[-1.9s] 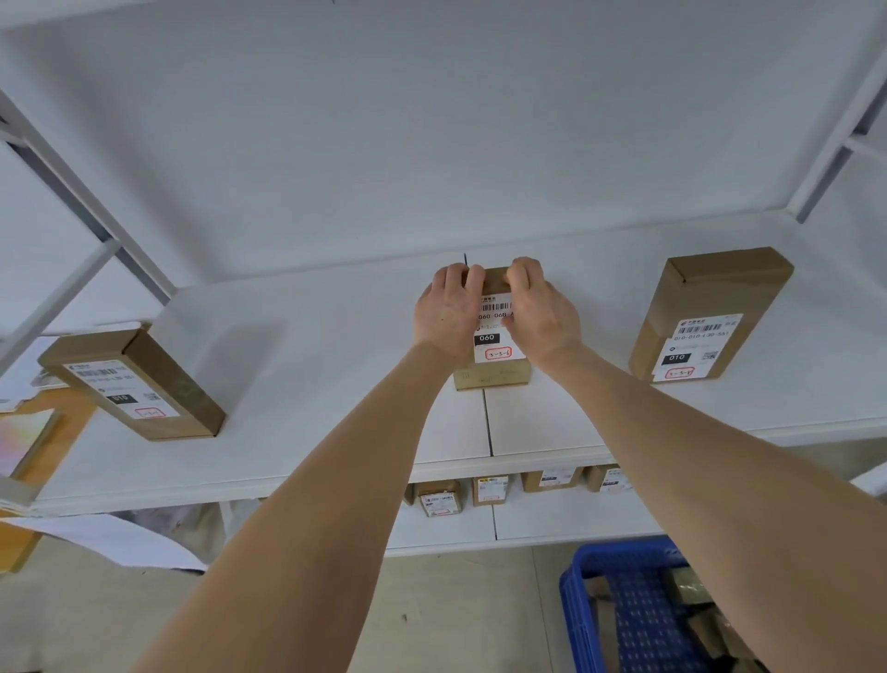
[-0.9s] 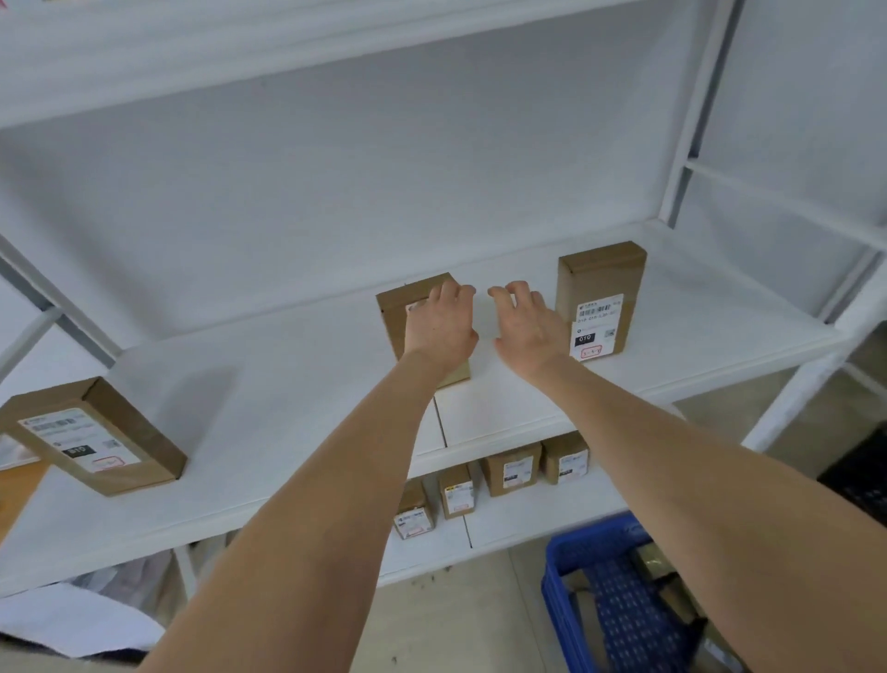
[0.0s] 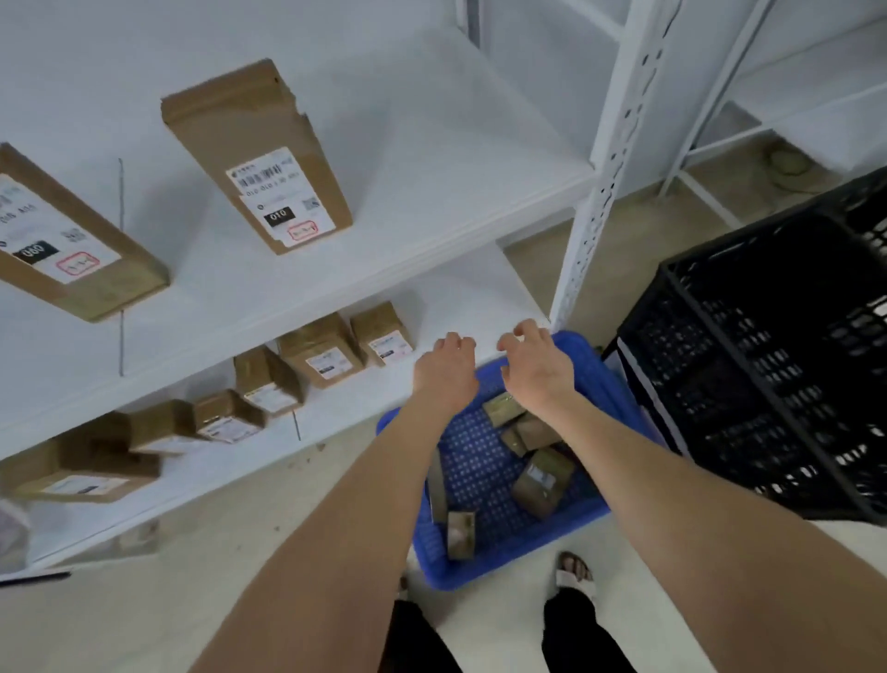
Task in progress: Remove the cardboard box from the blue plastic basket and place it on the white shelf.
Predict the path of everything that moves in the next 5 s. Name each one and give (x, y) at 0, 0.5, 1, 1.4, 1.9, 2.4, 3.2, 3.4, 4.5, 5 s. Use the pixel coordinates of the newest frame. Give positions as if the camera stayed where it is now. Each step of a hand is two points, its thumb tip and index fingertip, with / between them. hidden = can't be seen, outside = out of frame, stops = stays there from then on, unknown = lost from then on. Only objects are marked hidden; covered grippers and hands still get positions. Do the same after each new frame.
small flat cardboard box with barcode label: (536, 432) (536, 432) (542, 431) (527, 430) (506, 396) (488, 345) (391, 391) (360, 373) (399, 196) (406, 182)
left hand: (466, 371)/(465, 342) (530, 420)/(524, 406) (530, 442)/(524, 438) (528, 436)/(510, 430) (481, 404)/(486, 382) (461, 354)/(437, 343) (311, 401)/(301, 356) (284, 389)/(261, 336) (360, 174)/(345, 118) (375, 171)/(375, 129)
right hand: (511, 360)/(502, 339) (559, 426)/(566, 413) (538, 438)/(554, 428) (525, 435)/(552, 425) (528, 374)/(530, 393) (526, 370)/(522, 361) (432, 457)/(434, 414) (384, 453)/(392, 416) (418, 239)/(436, 191) (424, 199)/(428, 168)

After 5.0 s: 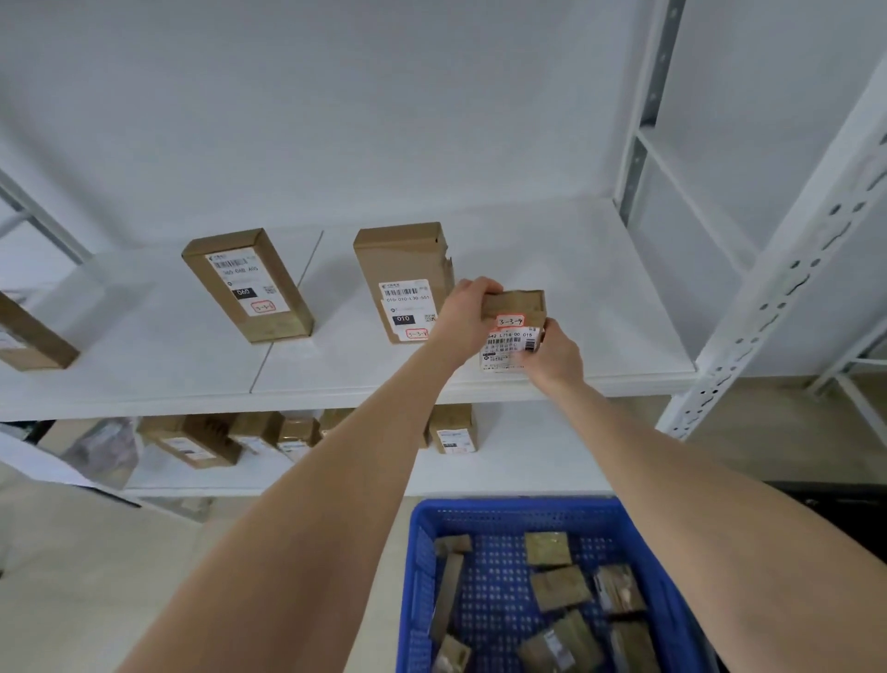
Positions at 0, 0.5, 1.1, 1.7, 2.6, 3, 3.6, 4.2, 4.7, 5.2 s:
small flat cardboard box with barcode label: (511, 329) (502, 337) (504, 338) (501, 313) (498, 304) stops
tall cardboard box with 010 label: (560, 647) (560, 647) (560, 647) (560, 647) (560, 647) (560, 647) (560, 647) (560, 647) (559, 654) (542, 632)
left hand: (485, 323)/(497, 291) (480, 326)/(488, 301) (476, 325)/(488, 297) (469, 301)/(484, 273) (465, 309)/(478, 268) (457, 344)/(472, 301) (511, 517)/(521, 478) (549, 600)/(545, 573) (536, 640)/(534, 651) (543, 606)/(530, 612)
right hand: (519, 351)/(533, 327) (513, 334)/(520, 290) (517, 325)/(510, 305) (513, 302)/(506, 284) (511, 316)/(508, 272) (514, 346)/(506, 300) (570, 525)/(557, 493) (582, 612)/(590, 588) (558, 632)/(593, 617) (545, 608)/(555, 622)

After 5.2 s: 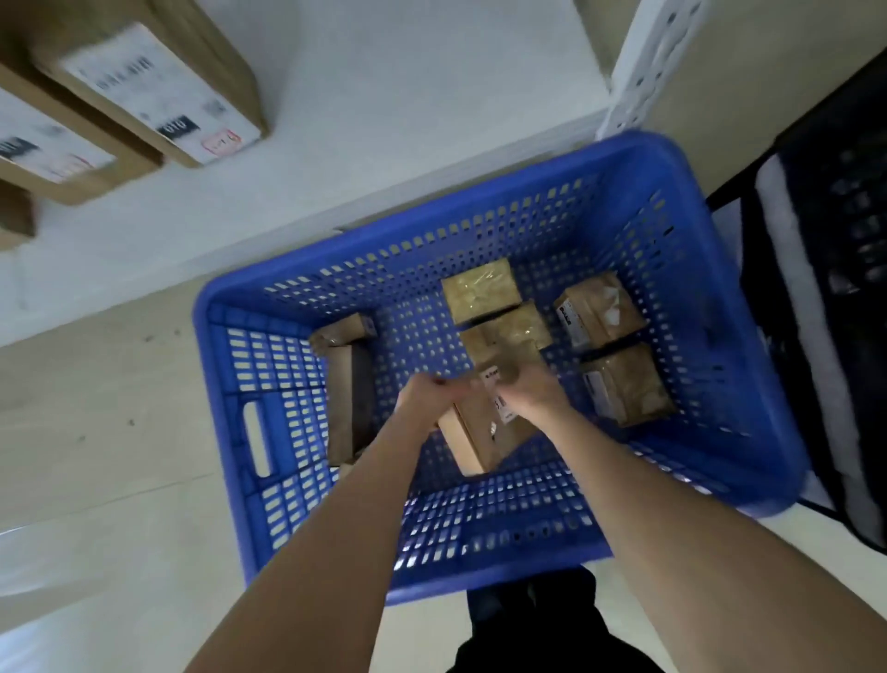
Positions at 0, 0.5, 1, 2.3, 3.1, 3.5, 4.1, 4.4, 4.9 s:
tall cardboard box with 010 label: (485, 416) (250, 276) hidden hidden hidden hidden hidden hidden hidden
left hand: (480, 381)/(460, 394) outside/(106, 104) unknown
right hand: (485, 379)/(505, 391) outside/(640, 132) unknown

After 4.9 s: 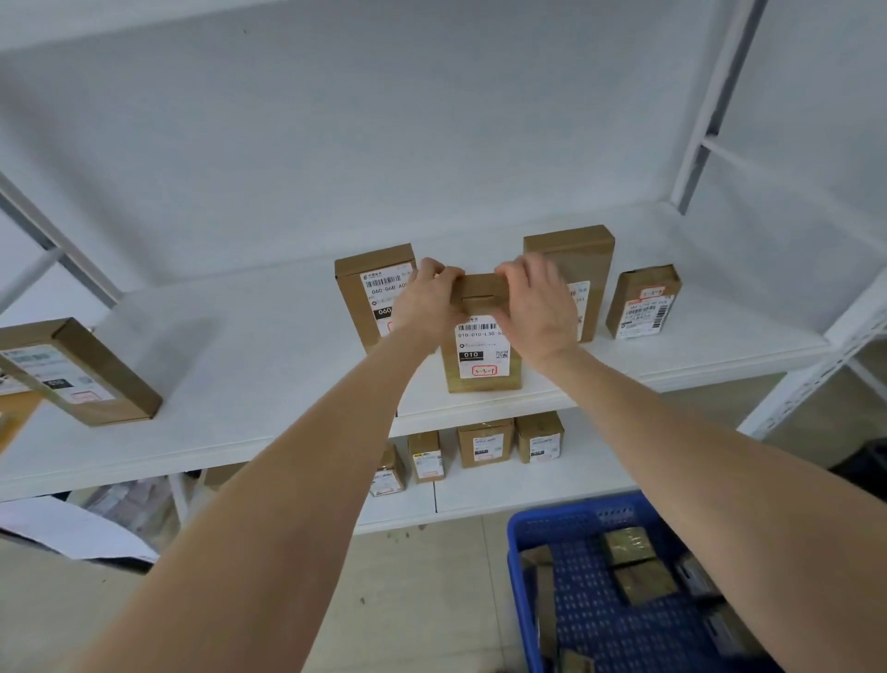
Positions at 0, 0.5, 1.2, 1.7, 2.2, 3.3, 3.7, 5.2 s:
tall cardboard box with 010 label: (481, 334) (482, 341) (482, 335) (478, 317) (475, 303) (470, 297) stops
wide flat cardboard box with 060 label at one end: (546, 612) (546, 612) (546, 612) (546, 612) (546, 612) (546, 612) (546, 612) (570, 581)
left hand: (463, 312)/(460, 269) (454, 324)/(461, 274) (452, 316)/(460, 267) (447, 300)/(454, 259) (443, 317)/(447, 272) (557, 355)/(569, 324) (643, 471)/(641, 437) (578, 583)/(577, 575)
right hand: (495, 304)/(503, 269) (510, 311)/(487, 275) (505, 294)/(484, 265) (501, 278)/(482, 252) (499, 281)/(481, 257) (604, 364)/(596, 330) (699, 474)/(684, 445) (587, 558)/(585, 573)

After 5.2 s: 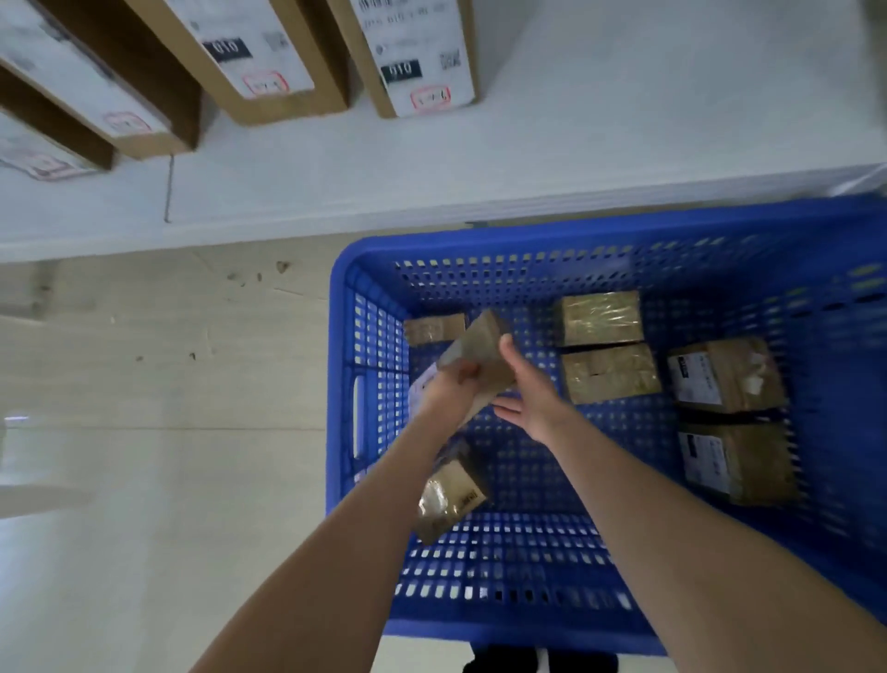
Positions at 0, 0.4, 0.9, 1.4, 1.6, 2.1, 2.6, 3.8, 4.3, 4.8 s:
wide flat cardboard box with 060 label at one end: (464, 368) (549, 318) hidden hidden hidden hidden hidden hidden hidden hidden
left hand: (471, 374)/(478, 361) (502, 366)/(526, 330) unknown
right hand: (498, 337)/(498, 358) (629, 341)/(623, 351) unknown

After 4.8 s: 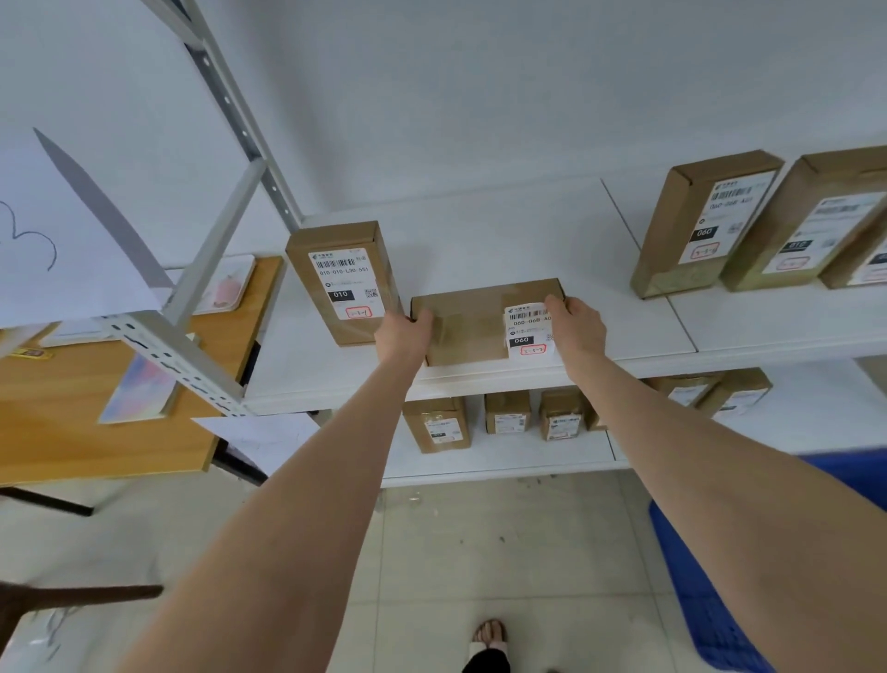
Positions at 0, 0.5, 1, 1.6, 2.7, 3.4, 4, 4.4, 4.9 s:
wide flat cardboard box with 060 label at one end: (488, 323) (476, 325) (479, 324) (474, 305) (460, 293) (460, 293) hidden hidden hidden
left hand: (424, 309)/(418, 330) (419, 317)/(405, 282) (448, 316)/(449, 273) (437, 292)/(446, 264) (524, 283)/(542, 236) outside outside outside (865, 542)/(855, 522)
right hand: (554, 298)/(544, 313) (500, 304)/(534, 262) (495, 320)/(474, 278) (486, 301)/(471, 271) (571, 301)/(569, 252) outside outside outside (879, 539)/outside

